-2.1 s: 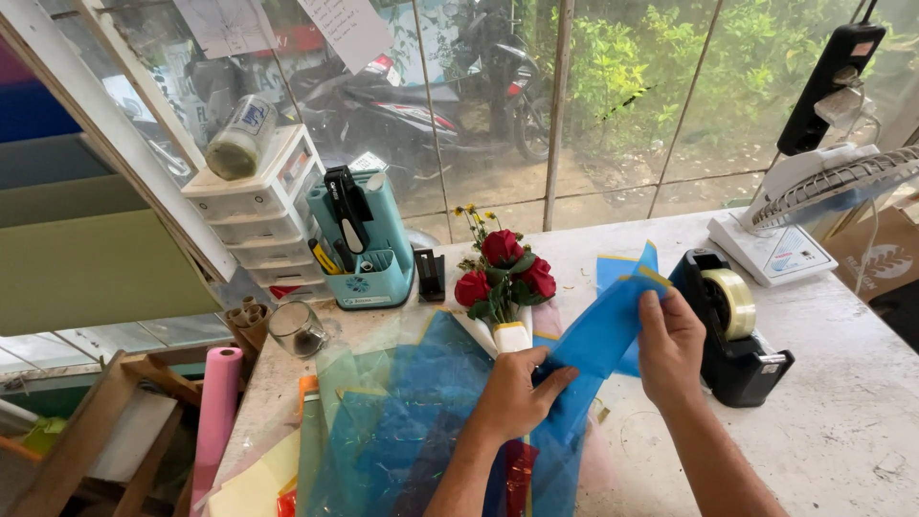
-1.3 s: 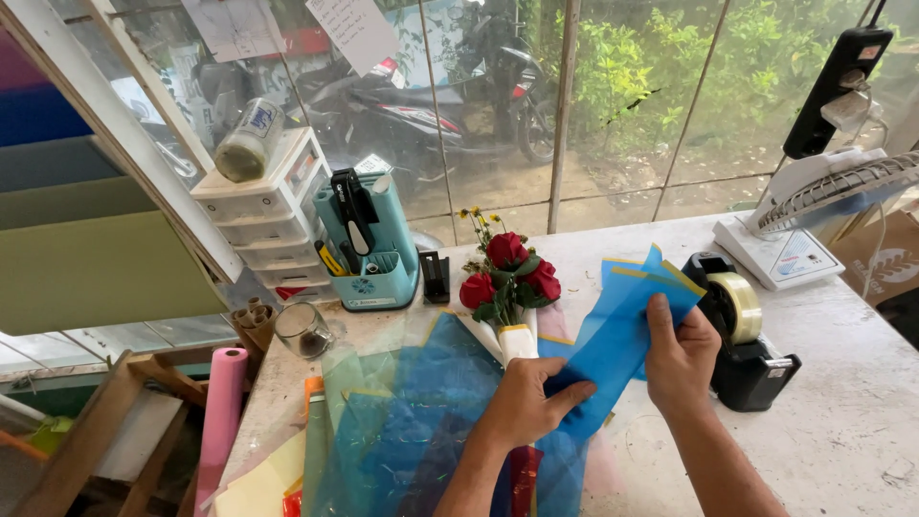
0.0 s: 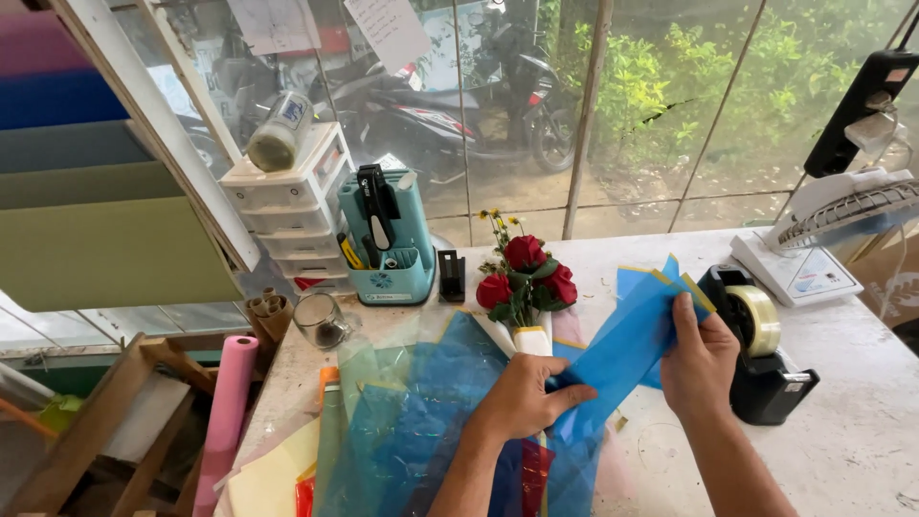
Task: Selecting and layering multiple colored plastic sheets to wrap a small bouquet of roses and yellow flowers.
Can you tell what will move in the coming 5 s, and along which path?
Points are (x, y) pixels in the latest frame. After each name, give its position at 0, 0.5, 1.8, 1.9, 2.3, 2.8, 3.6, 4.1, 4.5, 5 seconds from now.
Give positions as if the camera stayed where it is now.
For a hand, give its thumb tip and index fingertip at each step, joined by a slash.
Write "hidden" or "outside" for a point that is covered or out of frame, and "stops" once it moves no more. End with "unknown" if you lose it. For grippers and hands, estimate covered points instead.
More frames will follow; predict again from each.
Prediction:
folded blue plastic sheet with gold edge: (620, 349) (601, 323) (589, 321) (588, 316) (601, 316) (572, 370) (547, 363) (530, 353) (531, 360) (536, 363)
left hand: (596, 390)/(554, 401) (585, 370)/(585, 354) (584, 361)/(561, 381) (583, 359)/(559, 377) (594, 360)/(583, 358) (573, 350)/(573, 349) (537, 328)/(541, 347) (514, 315)/(523, 326) (511, 314)/(515, 319) (523, 323)/(523, 322)
right hand: (687, 299)/(679, 329) (613, 334)/(607, 340) (618, 323)/(597, 321) (598, 333)/(582, 336) (615, 328)/(591, 325) (587, 356)/(570, 358) (562, 376)/(577, 391) (559, 372)/(560, 347) (560, 380)/(555, 360) (557, 382)/(552, 369)

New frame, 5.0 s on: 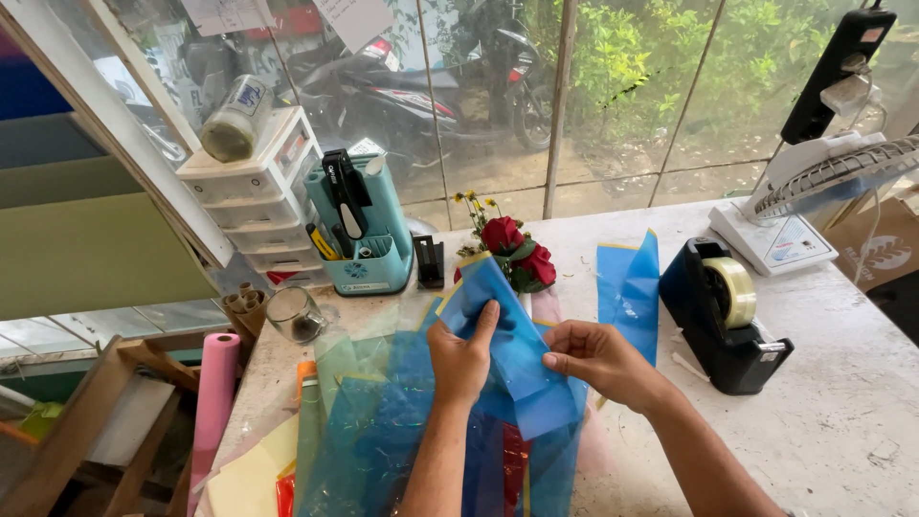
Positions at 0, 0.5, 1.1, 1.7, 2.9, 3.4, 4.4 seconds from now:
folded blue plastic sheet with gold edge: (514, 345) (498, 338) (503, 343) (517, 350) (440, 314) (516, 341) (580, 299)
bouquet of red roses and yellow flowers: (513, 258) (513, 258) (513, 258) (513, 258) (513, 258) (513, 258) (501, 277)
left hand: (498, 305)/(499, 304) (479, 298)/(482, 300) (485, 300)/(479, 295) (514, 311)/(511, 313) (433, 297)/(432, 300) (518, 325)/(499, 346) (537, 345)/(496, 316)
right hand: (535, 362)/(531, 350) (546, 397)/(527, 346) (568, 412)/(539, 369) (524, 384)/(512, 382) (531, 344)/(540, 335) (525, 349)/(511, 340) (594, 305)/(598, 306)

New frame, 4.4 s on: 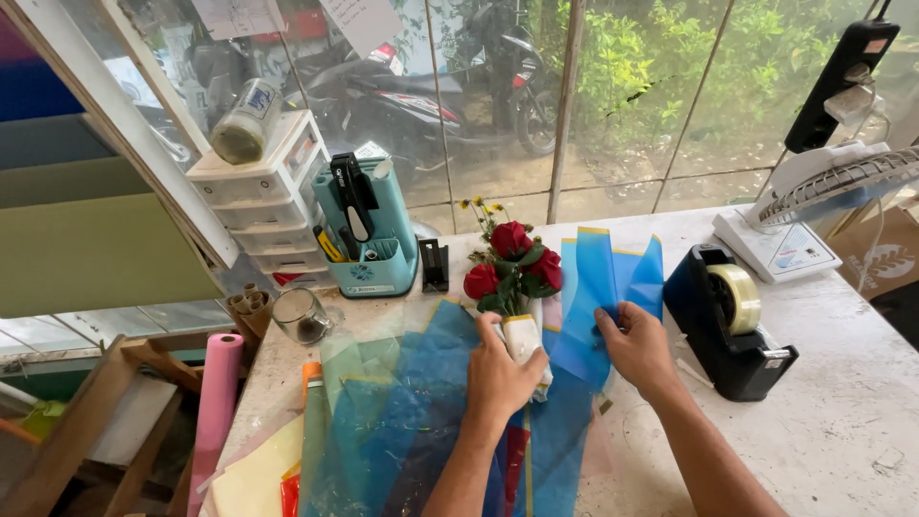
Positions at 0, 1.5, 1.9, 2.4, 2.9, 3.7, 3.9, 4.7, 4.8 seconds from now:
folded blue plastic sheet with gold edge: (586, 304) (601, 290) (600, 288) (594, 289) (596, 291) (596, 305) (595, 304) (601, 298) (600, 298)
bouquet of red roses and yellow flowers: (513, 283) (550, 239) (553, 232) (545, 227) (535, 246) (540, 258) (536, 253) stops
left hand: (543, 350)/(502, 321) (568, 338)/(546, 318) (563, 335)/(537, 323) (560, 332)/(548, 327) (556, 330)/(501, 291) (555, 354)/(538, 329) stops
right hand: (599, 311)/(604, 312) (576, 317)/(567, 309) (571, 321)/(561, 321) (569, 334)/(555, 303) (552, 348)/(546, 301) (559, 333)/(543, 325) (563, 323)/(548, 319) (581, 311)/(567, 313) (580, 315)/(569, 308)

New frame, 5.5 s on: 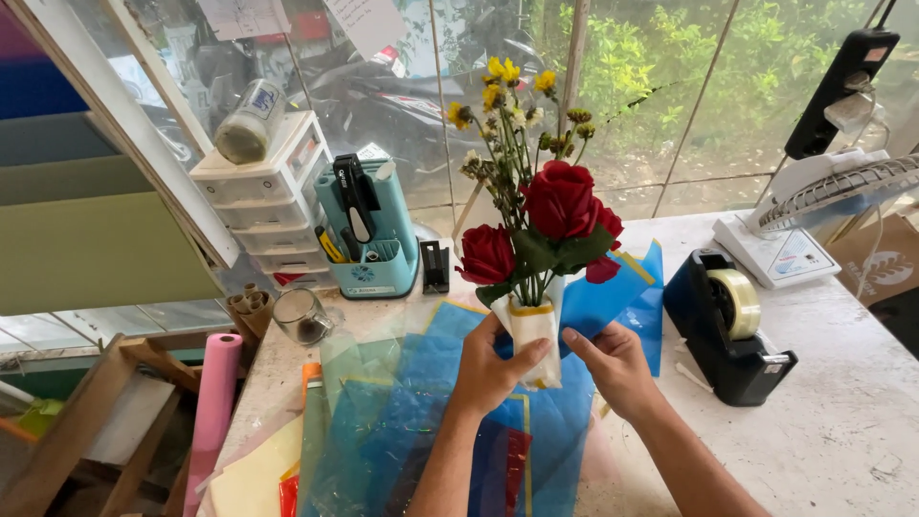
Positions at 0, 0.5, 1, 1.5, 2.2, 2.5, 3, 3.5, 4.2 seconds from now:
folded blue plastic sheet with gold edge: (592, 304) (604, 297) (596, 295) (596, 297) (587, 324) (585, 320) (598, 300) (588, 303) (585, 305)
bouquet of red roses and yellow flowers: (536, 248) (531, 253) (522, 249) (533, 259) (531, 266) (530, 263) (511, 255) (526, 262) (532, 252)
left hand: (554, 345)/(536, 322) (549, 340)/(523, 300) (543, 334)/(529, 314) (552, 340)/(534, 298) (571, 373)/(561, 330) (575, 371)/(566, 337) (562, 345)/(544, 314) (535, 329)/(514, 280) (536, 333)/(534, 288)
right hand: (556, 330)/(551, 325) (588, 323)/(585, 318) (577, 317)/(573, 329) (576, 324)/(567, 315) (558, 333)/(572, 312) (555, 336)/(575, 306) (579, 323)/(587, 322) (550, 350)/(552, 341) (583, 323)/(563, 339)

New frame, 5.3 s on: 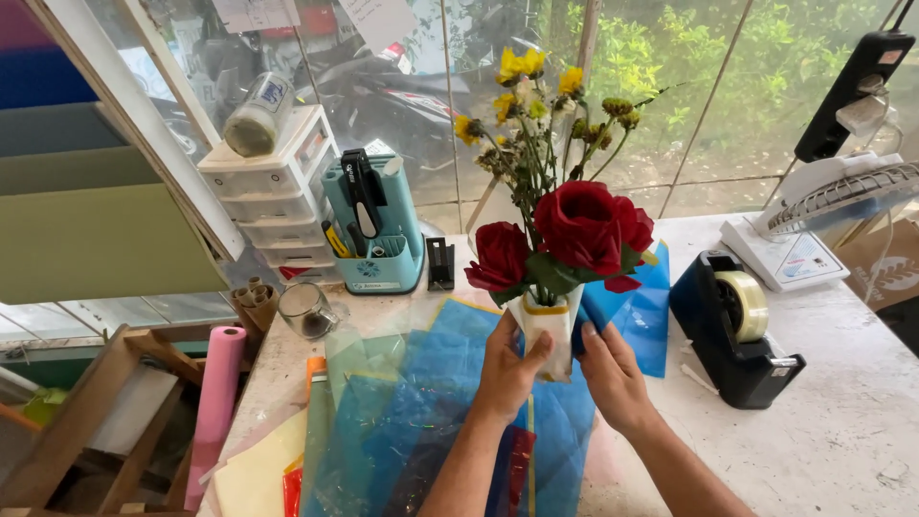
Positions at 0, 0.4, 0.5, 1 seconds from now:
folded blue plastic sheet with gold edge: (593, 306) (595, 305) (595, 305) (614, 293)
right hand: (585, 327)/(566, 321) (590, 325)/(579, 331) (590, 325)/(573, 320) (606, 315)/(589, 299)

